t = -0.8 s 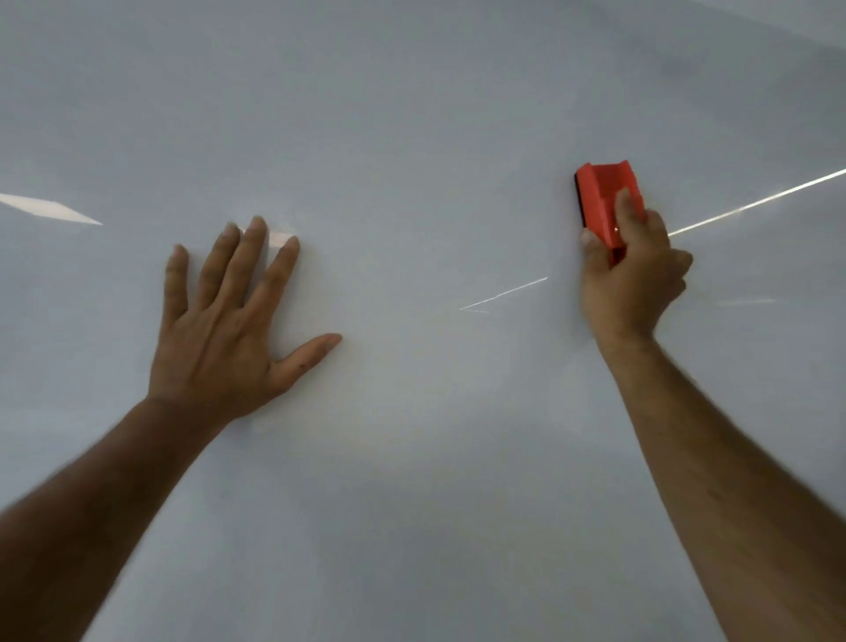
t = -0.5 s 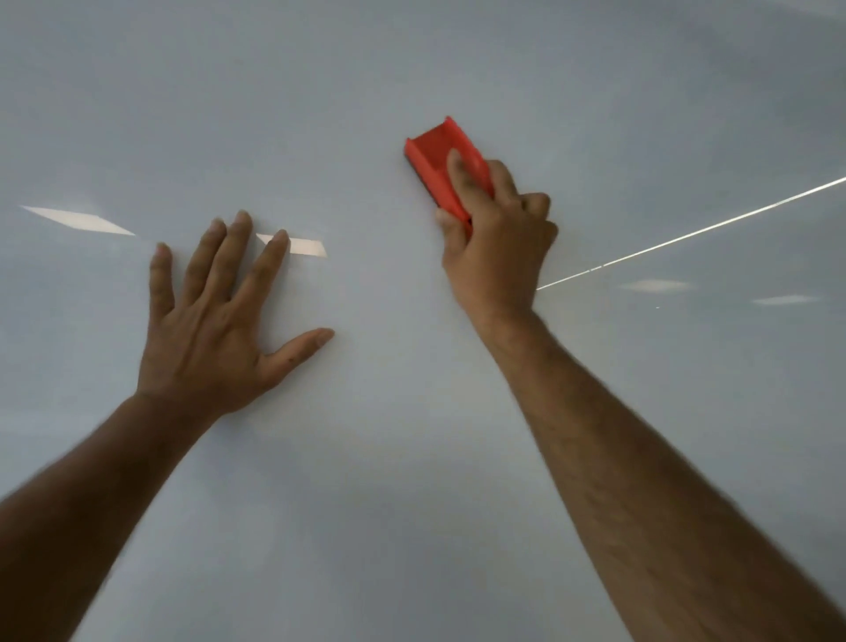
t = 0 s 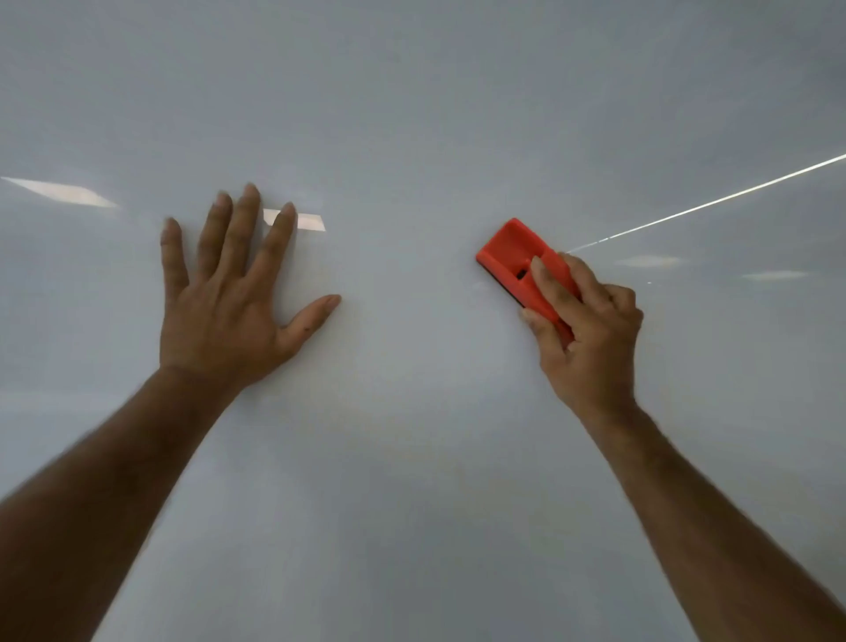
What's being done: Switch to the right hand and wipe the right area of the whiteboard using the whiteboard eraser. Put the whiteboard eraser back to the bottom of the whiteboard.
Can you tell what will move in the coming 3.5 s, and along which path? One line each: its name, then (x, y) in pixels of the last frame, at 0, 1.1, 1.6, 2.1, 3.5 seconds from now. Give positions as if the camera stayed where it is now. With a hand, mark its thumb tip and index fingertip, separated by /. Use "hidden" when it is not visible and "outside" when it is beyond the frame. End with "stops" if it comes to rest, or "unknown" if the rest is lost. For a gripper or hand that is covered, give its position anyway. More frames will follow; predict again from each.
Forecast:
red whiteboard eraser: (533, 281) (463, 480) outside outside outside
left hand: (325, 295)/(276, 207) (316, 310)/(278, 242) outside/(369, 563) outside outside
right hand: (526, 305)/(536, 265) (481, 515)/(467, 486) outside outside outside

